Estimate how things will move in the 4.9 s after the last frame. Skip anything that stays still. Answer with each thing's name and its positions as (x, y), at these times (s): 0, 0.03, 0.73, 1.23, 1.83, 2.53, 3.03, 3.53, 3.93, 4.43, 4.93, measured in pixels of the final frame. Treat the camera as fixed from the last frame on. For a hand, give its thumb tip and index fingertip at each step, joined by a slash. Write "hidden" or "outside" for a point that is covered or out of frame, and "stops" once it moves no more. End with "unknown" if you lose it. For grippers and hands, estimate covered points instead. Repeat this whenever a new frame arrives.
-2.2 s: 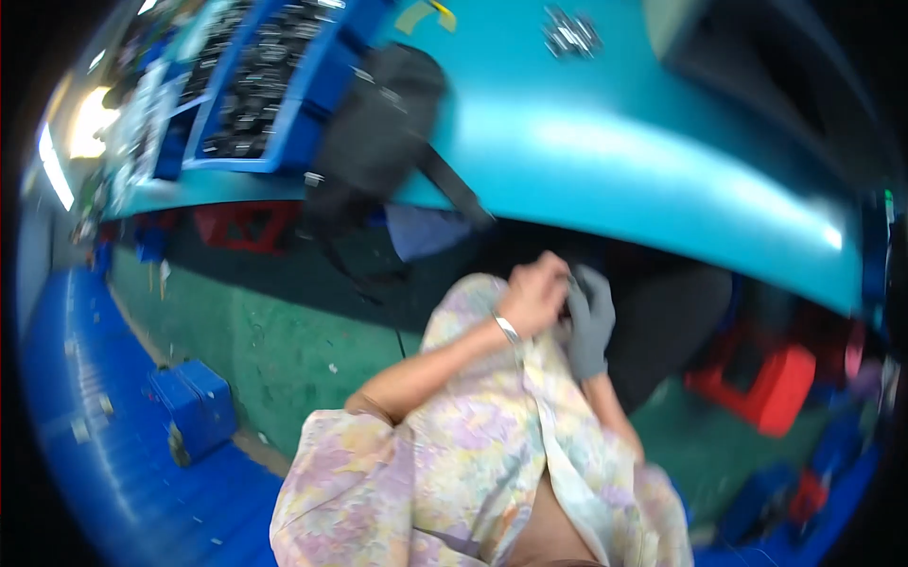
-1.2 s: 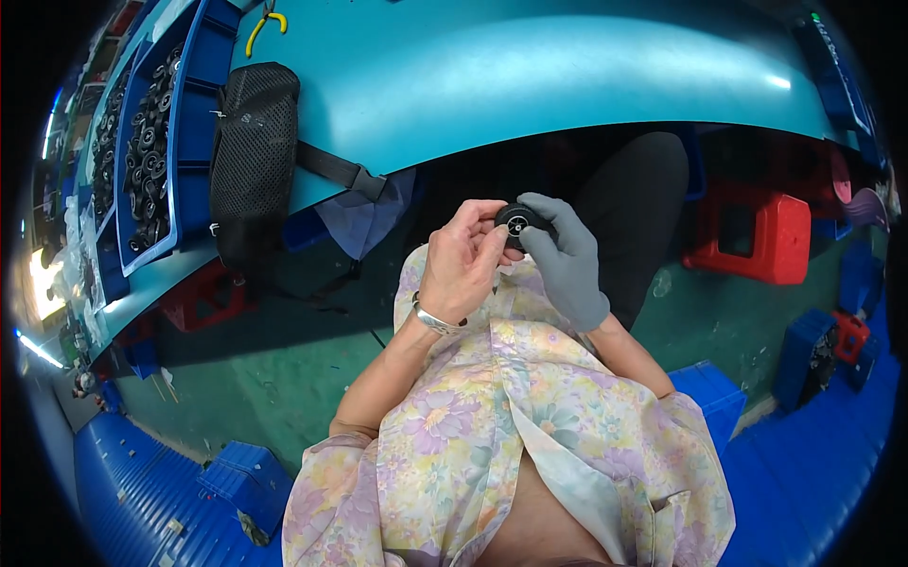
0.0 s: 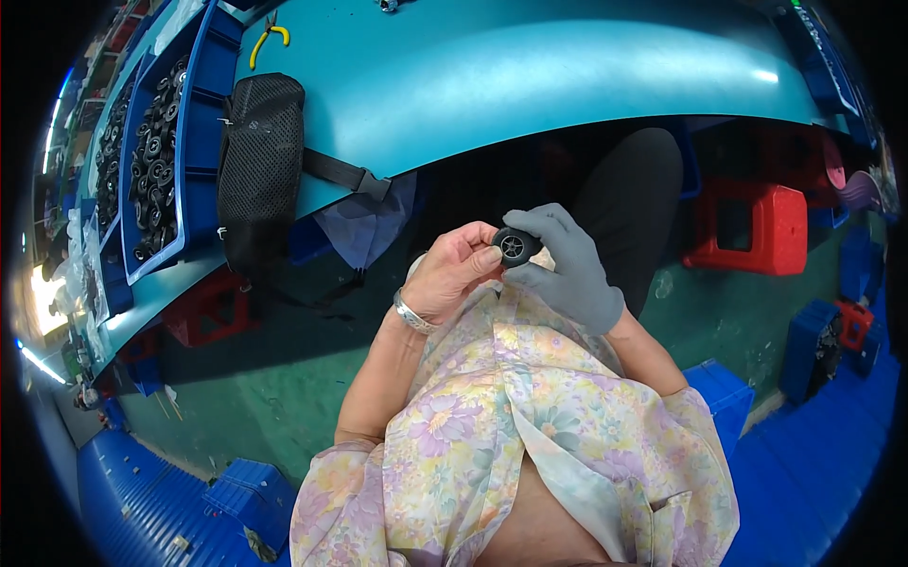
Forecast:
black toy wheel with chrome hub: (514, 247) (514, 246) (527, 238) (531, 247) (519, 236) (513, 223) (519, 226) (519, 236) (518, 239) (518, 253) (526, 263)
left hand: (502, 249)/(507, 244) (502, 248)/(507, 244) (531, 260)/(525, 189) (544, 275)/(533, 224) (531, 255)/(516, 210) (517, 238)/(503, 201) (531, 253)/(516, 199) (532, 258)/(512, 212) (527, 259)/(512, 212) (490, 256)/(536, 239) (486, 257)/(539, 257)
right hand: (512, 274)/(511, 219) (512, 275)/(512, 219) (561, 220)/(509, 218) (562, 217)/(513, 233) (540, 228)/(521, 230) (503, 247)/(519, 199) (538, 218)/(508, 214) (553, 215)/(506, 226) (545, 223)/(507, 227) (499, 289)/(507, 218) (503, 295)/(517, 237)

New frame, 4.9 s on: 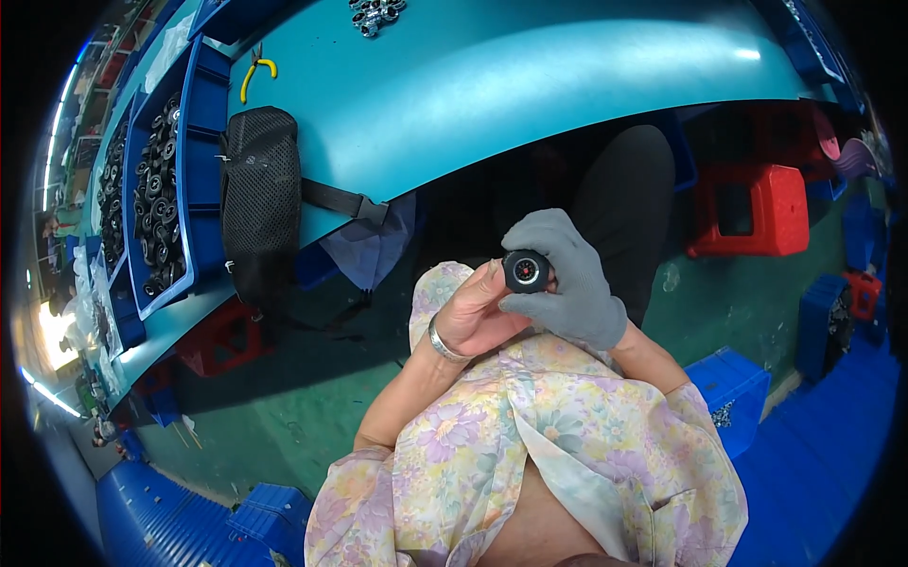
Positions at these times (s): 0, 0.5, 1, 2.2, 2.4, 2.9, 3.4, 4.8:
black toy wheel with chrome hub: (525, 271) (523, 280) (533, 274) (538, 271) (532, 284) (520, 272) (518, 286) (421, 242)
left hand: (485, 269)/(538, 263) (475, 255)/(538, 272) (493, 264)/(543, 266) (496, 257)/(543, 265) (503, 266)/(548, 270) (483, 245)/(533, 262) (499, 279)/(519, 279) (409, 246)/(415, 237)
right hand: (506, 304)/(513, 247) (503, 312)/(514, 262) (509, 309)/(521, 252) (519, 298)/(523, 253) (519, 312)/(522, 262) (508, 299)/(513, 255) (501, 311)/(516, 269) (538, 220)/(532, 229)

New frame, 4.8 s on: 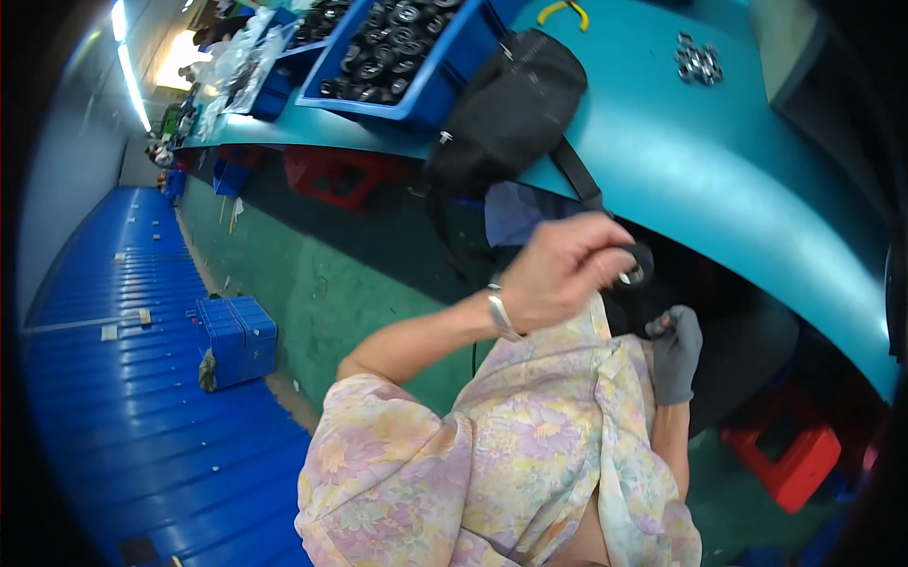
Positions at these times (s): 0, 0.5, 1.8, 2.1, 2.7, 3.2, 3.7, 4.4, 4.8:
black rubber toy tire: hidden hidden hidden hidden (818, 178) (742, 282) (710, 293) (701, 306) (701, 306)
left hand: (624, 260)/(629, 257) outside (702, 224)/(719, 186) (698, 231)/(718, 193) (706, 216)/(721, 181) (738, 312)/(754, 260) (696, 312)/(721, 276) (690, 322)/(723, 289) (694, 334)/(714, 287)
right hand: (683, 315)/(673, 317) (681, 310)/(672, 311) (821, 108)/(827, 100) (812, 62)/(810, 55) (837, 177)/(815, 159) (761, 282)/(740, 263) (722, 305)/(725, 284) (708, 307)/(694, 296) (725, 302)/(690, 295)

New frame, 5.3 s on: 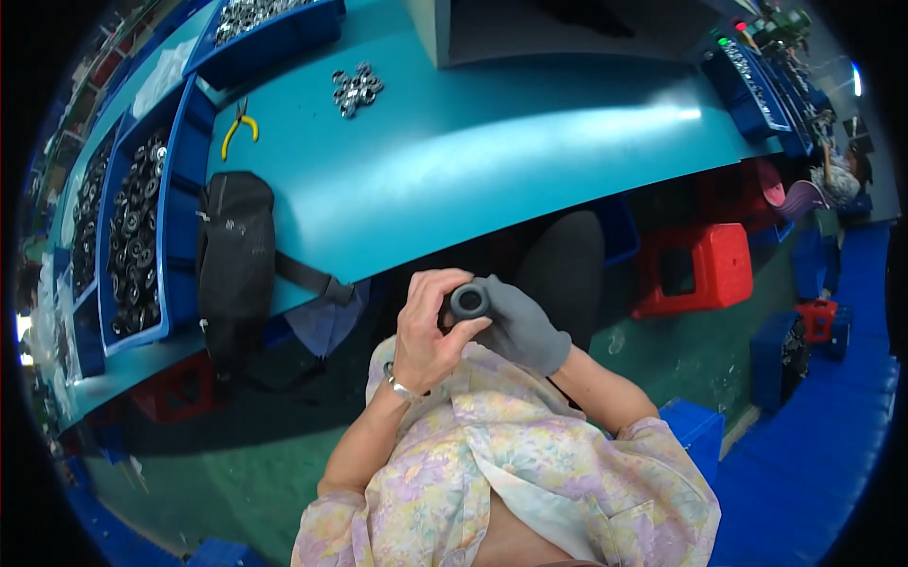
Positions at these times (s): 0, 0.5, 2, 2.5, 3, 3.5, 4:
black rubber toy tire: (470, 301) (473, 311) (474, 309) (467, 311) (363, 265) (366, 241) (375, 242)
chrome wheel hub: hidden hidden hidden hidden hidden (385, 97) (417, 147)
left hand: (483, 321)/(468, 285) (465, 330)/(470, 297) (480, 333)/(472, 285) (474, 332)/(465, 291) (370, 280)/(358, 241) (371, 258)/(362, 223) (366, 257)/(372, 220)
right hand: (492, 279)/(457, 301) (465, 323)/(465, 296) (495, 302)/(469, 297) (481, 308)/(457, 307) (391, 120)/(390, 100) (385, 112)/(387, 93) (418, 152)/(424, 145)

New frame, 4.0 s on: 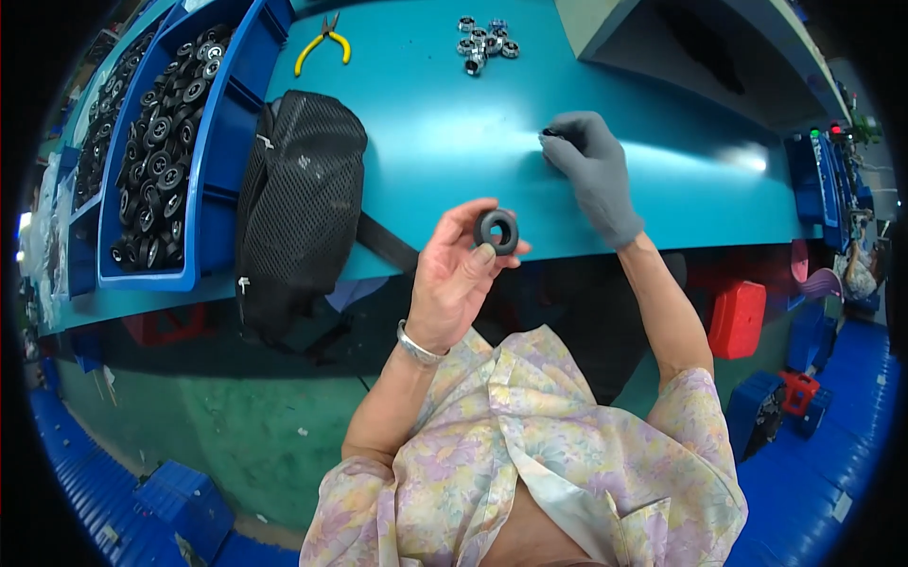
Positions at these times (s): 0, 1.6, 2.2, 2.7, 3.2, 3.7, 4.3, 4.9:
black rubber toy tire: (497, 231) (586, 308) (561, 313) (547, 315) (537, 335) (529, 337) (520, 347) (531, 357)
chrome wheel hub: (549, 135) (583, 316) (560, 319) (545, 317) (536, 340) (529, 340) (519, 348) (531, 357)
left hand: (488, 249)/(493, 203) (581, 328)/(585, 291) (552, 328)/(553, 303) (536, 324)/(537, 306) (532, 340)/(532, 329) (522, 337)/(523, 325) (512, 347)/(513, 336) (525, 352)/(525, 349)
right hand: (551, 142)/(555, 135) (580, 329)/(593, 295) (563, 324)/(571, 303) (552, 323)/(551, 306) (543, 338)/(541, 329) (539, 339)/(533, 329) (526, 344)/(526, 340) (527, 373)/(532, 337)

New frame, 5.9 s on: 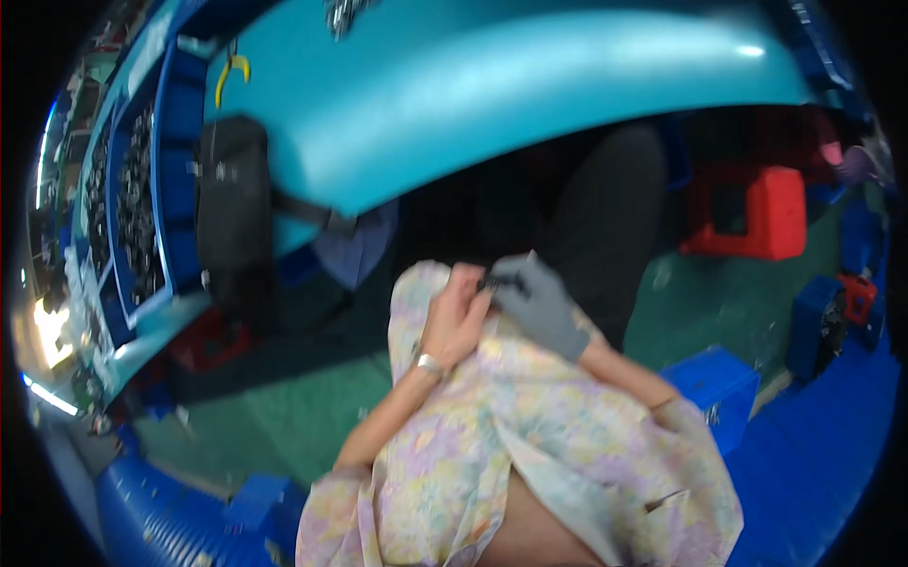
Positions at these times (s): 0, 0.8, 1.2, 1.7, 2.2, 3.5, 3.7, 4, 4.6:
black rubber toy tire: (499, 283) (490, 286) (491, 282) (498, 306) (486, 290) (491, 298) (488, 308) (487, 309) (491, 293)
left hand: (486, 294)/(485, 280) (478, 289)/(480, 276) (482, 286)/(485, 275) (482, 300)/(490, 301) (498, 312)/(475, 280) (506, 314)/(488, 279) (500, 318)/(492, 282) (500, 318)/(494, 282) (508, 311)/(484, 276)
right hand: (498, 293)/(498, 277) (499, 298)/(495, 271) (506, 294)/(499, 264) (495, 332)/(488, 290) (511, 297)/(497, 261) (513, 290)/(490, 284) (496, 303)/(485, 297) (493, 303)/(489, 301) (506, 291)/(492, 284)

